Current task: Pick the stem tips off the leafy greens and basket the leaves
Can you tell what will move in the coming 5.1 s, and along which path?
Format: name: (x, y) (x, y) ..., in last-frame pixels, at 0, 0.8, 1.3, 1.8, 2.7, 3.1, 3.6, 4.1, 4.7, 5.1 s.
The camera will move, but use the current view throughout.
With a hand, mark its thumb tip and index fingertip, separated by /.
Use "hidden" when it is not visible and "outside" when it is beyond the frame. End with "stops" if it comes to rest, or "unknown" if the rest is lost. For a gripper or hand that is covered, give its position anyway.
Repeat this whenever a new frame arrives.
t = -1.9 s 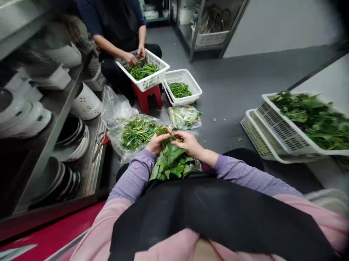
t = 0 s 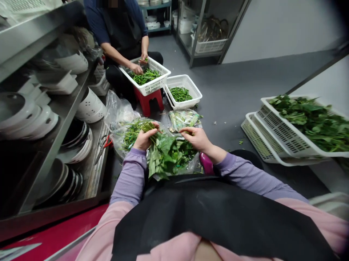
bunch of leafy greens: (164, 151) (167, 153) (171, 157) (171, 155) (173, 155) (169, 153) (176, 150) (159, 150) (174, 161) (175, 160)
left hand: (157, 130)/(157, 126) (167, 133)/(165, 134) (180, 142)/(176, 142) (178, 141)/(173, 139) (176, 139)/(171, 138) (171, 136)/(165, 135) (166, 140)/(165, 137) (154, 130)/(152, 127) (175, 140)/(177, 133) (176, 139)/(177, 135)
right hand: (181, 134)/(179, 134) (208, 120)/(202, 123) (182, 148)/(180, 151) (186, 148)/(183, 151) (187, 140)/(190, 144) (186, 144)/(186, 149) (192, 131)/(194, 133) (184, 136)/(181, 136) (175, 141)/(176, 141) (182, 139)/(183, 138)

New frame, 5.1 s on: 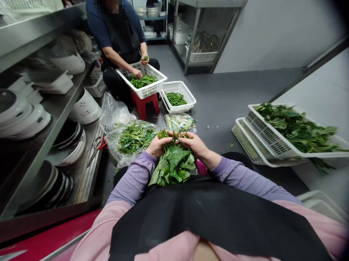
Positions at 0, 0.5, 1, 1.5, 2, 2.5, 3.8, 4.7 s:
bunch of leafy greens: (172, 159) (174, 159) (161, 157) (170, 159) (170, 159) (174, 156) (174, 156) (162, 153)
left hand: (173, 139)/(174, 135) (177, 138)/(176, 136) (171, 137)/(167, 139) (177, 141)/(174, 142) (177, 142)/(173, 142) (174, 144)/(173, 143) (172, 137)/(171, 135) (165, 133)/(162, 132)
right hand: (179, 139)/(180, 139) (177, 139)/(178, 139) (216, 109)/(215, 111) (178, 145)/(178, 148) (179, 146)/(181, 150) (182, 133)/(183, 138) (176, 137)/(176, 138) (213, 111)/(208, 111)

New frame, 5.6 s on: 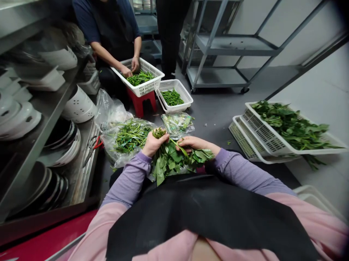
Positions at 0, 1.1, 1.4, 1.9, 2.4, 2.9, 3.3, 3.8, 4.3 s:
bunch of leafy greens: (165, 157) (139, 145) (162, 152) (166, 158) (168, 152) (167, 157) stops
left hand: (170, 135)/(167, 139) (139, 129)/(135, 127) (156, 130)/(154, 128) (166, 137)/(165, 135) (166, 135)/(163, 134) (168, 135)/(166, 134) (167, 134)/(165, 135) (171, 139)/(169, 134) (170, 135)/(166, 135)
right hand: (178, 146)/(177, 151) (192, 125)/(191, 129) (179, 135)/(180, 133) (165, 141)/(165, 141) (172, 135)/(171, 134) (169, 139)/(169, 138) (173, 137)/(175, 137) (180, 139)/(181, 139) (176, 141)/(175, 143)

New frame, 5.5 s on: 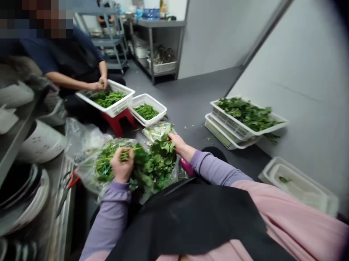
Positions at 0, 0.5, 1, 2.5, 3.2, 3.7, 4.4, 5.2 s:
bunch of leafy greens: (137, 162) (131, 164) (146, 155) (146, 179) (146, 176) (133, 164) (144, 175) (151, 168)
left hand: (133, 153)/(130, 150) (123, 153)/(117, 158) (142, 141)/(141, 142) (146, 156)/(144, 159) (141, 153)/(140, 156) (125, 153)/(124, 154) (137, 154)/(144, 143) (136, 150)/(138, 151)

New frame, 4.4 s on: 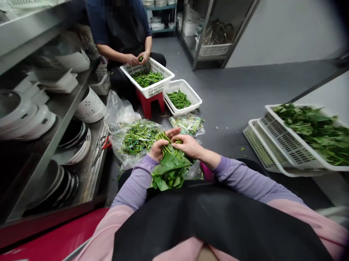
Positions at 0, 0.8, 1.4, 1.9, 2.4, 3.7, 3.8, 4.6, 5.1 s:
bunch of leafy greens: (170, 164) (179, 159) (175, 162) (173, 167) (175, 168) (180, 163) (180, 162) (176, 158) (147, 151)
left hand: (168, 141)/(177, 132) (169, 137)/(170, 139) (177, 141)/(177, 136) (181, 147)/(178, 148) (184, 153)/(183, 150) (180, 153)/(179, 152) (180, 151)/(180, 151) (173, 149)/(173, 149) (142, 133)/(139, 128)
right hand: (172, 145)/(170, 144) (198, 137)/(198, 134) (199, 141)/(196, 141) (189, 146)/(183, 153) (186, 157)/(188, 160) (188, 147)/(193, 150) (188, 145)/(194, 149) (186, 144)/(187, 146) (191, 147)/(190, 145)

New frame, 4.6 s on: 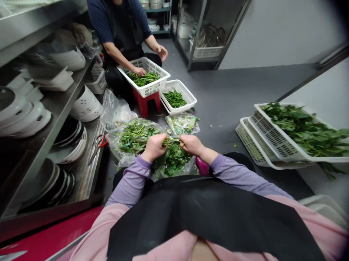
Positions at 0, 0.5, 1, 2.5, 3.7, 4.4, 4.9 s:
bunch of leafy greens: (171, 152) (143, 147) (165, 158) (179, 162) (177, 158) (178, 159) (178, 161)
left hand: (169, 144)/(169, 143) (139, 130)/(136, 125) (163, 142)/(171, 125) (181, 143)/(182, 141) (175, 139)/(171, 141) stops
right hand: (181, 139)/(182, 140) (186, 141)/(185, 140) (166, 144)/(164, 138) (181, 146)/(180, 152) (195, 130)/(193, 136) (181, 141)/(180, 143) (179, 150)/(179, 154)

